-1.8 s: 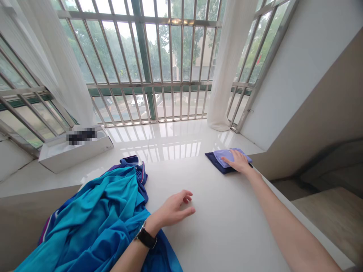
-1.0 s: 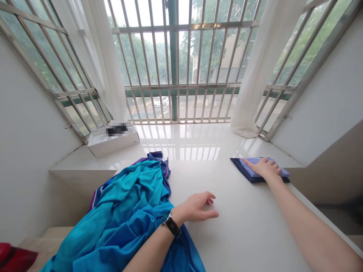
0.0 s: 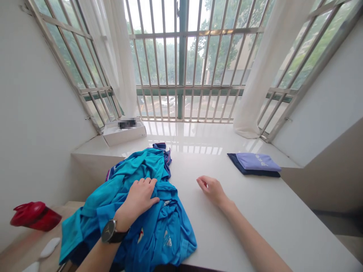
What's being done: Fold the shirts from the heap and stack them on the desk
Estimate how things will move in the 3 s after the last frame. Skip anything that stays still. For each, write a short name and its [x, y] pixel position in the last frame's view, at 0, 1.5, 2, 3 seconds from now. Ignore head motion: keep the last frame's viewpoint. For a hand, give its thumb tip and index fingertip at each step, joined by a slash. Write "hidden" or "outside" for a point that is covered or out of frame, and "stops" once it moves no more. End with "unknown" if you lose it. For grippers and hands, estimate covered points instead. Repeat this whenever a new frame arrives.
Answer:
blue PEAK T-shirt: [146, 227] [190, 207] [189, 197] [183, 198]
left hand: [157, 193]/[157, 184] [204, 183]/[207, 169] [195, 143]/[199, 150] [147, 150]/[147, 148]
right hand: [199, 180]/[199, 186] [207, 175]/[208, 166] [209, 186]/[204, 178] [219, 180]/[218, 180]

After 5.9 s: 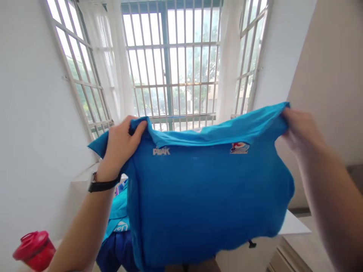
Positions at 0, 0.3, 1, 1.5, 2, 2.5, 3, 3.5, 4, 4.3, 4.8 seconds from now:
blue PEAK T-shirt: [204, 193] [200, 213] [196, 210] [196, 207] [195, 203] [195, 203] [197, 205] [197, 209] [199, 208] [200, 206] [205, 206]
left hand: [147, 126]/[145, 127] [164, 159]/[162, 164] [176, 171]/[175, 168] [177, 178]/[177, 176] [179, 174]/[178, 175] [177, 167]/[175, 165] [189, 178]/[186, 171] [188, 177]/[182, 170] [187, 177]/[181, 171] [187, 177]/[182, 170] [219, 181]/[216, 174]

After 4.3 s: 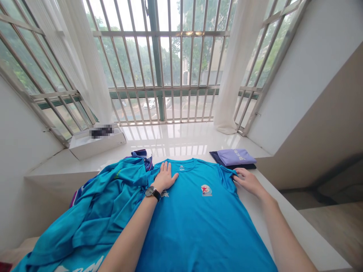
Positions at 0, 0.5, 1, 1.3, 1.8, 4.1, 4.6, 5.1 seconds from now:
blue PEAK T-shirt: [192, 215] [198, 217] [196, 210] [194, 212] [190, 216] [185, 223] [186, 209] [183, 209]
left hand: [176, 174]/[170, 163] [219, 181]/[215, 170] [211, 162]/[215, 170] [210, 179]/[208, 169] [201, 171]/[208, 171] [204, 175]/[200, 161] [199, 175]/[200, 165] [194, 174]/[198, 169]
right hand: [234, 176]/[233, 174] [250, 166]/[249, 167] [222, 171]/[215, 169] [224, 169]/[222, 169] [228, 196]/[228, 199] unknown

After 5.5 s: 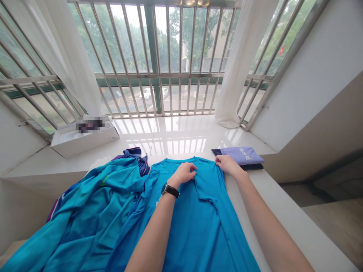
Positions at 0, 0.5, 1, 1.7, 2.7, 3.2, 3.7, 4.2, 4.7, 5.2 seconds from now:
blue PEAK T-shirt: [184, 218] [185, 232] [183, 240] [180, 245] [184, 245] [185, 242] [187, 244] [174, 244] [174, 224] [169, 222]
left hand: [194, 173]/[198, 171] [210, 183]/[214, 178] [230, 212]/[225, 192] outside [232, 214]/[229, 197] [226, 204]/[223, 184] [217, 199]/[215, 181] [146, 184]/[147, 179] [140, 186]/[146, 179] [151, 167]/[153, 163]
right hand: [218, 163]/[216, 164] [239, 209]/[239, 213] outside outside outside outside outside [158, 187]/[158, 189] [155, 181]/[153, 178] [151, 190]/[146, 176]

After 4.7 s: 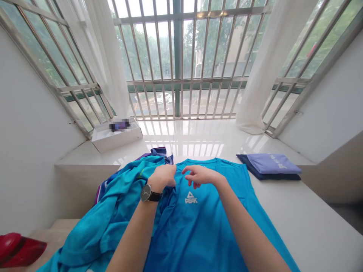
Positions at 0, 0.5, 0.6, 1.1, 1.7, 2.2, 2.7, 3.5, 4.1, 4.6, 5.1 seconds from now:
blue PEAK T-shirt: [205, 223] [205, 219] [204, 218] [209, 216] [210, 214] [212, 214] [213, 217] [215, 225] [213, 230] [213, 228] [218, 241]
left hand: [171, 182]/[176, 176] [184, 164]/[185, 161] [186, 163]/[188, 160] [185, 173]/[194, 170] [188, 170]/[184, 173] [184, 170]/[181, 169] [175, 162]/[179, 158] [183, 166]/[181, 166] [176, 163]/[175, 163] [177, 165]/[177, 163] outside
right hand: [184, 179]/[181, 176] [184, 186]/[176, 173] [187, 184]/[180, 176] [194, 163]/[192, 173] [191, 174]/[195, 172] [201, 183]/[204, 181] [207, 185]/[209, 183] [204, 178]/[208, 177] [199, 170]/[200, 172] [200, 171]/[201, 170] [199, 173]/[199, 170]

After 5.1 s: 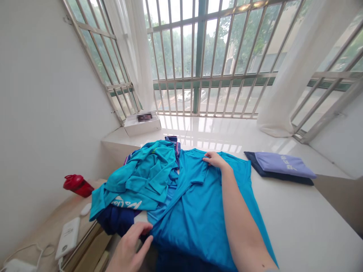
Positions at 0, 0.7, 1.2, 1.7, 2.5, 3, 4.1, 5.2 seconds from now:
blue PEAK T-shirt: [204, 208] [201, 219] [206, 213] [204, 207] [214, 205] [212, 199] [210, 196] [209, 196]
left hand: [153, 236]/[154, 232] [135, 266]/outside unknown
right hand: [201, 160]/[203, 158] [199, 158]/[200, 157] [200, 155]/[201, 154] [205, 160]/[205, 157] [227, 167]/[228, 159] [216, 155]/[214, 155] [209, 154]/[211, 155] [204, 158]/[205, 157]

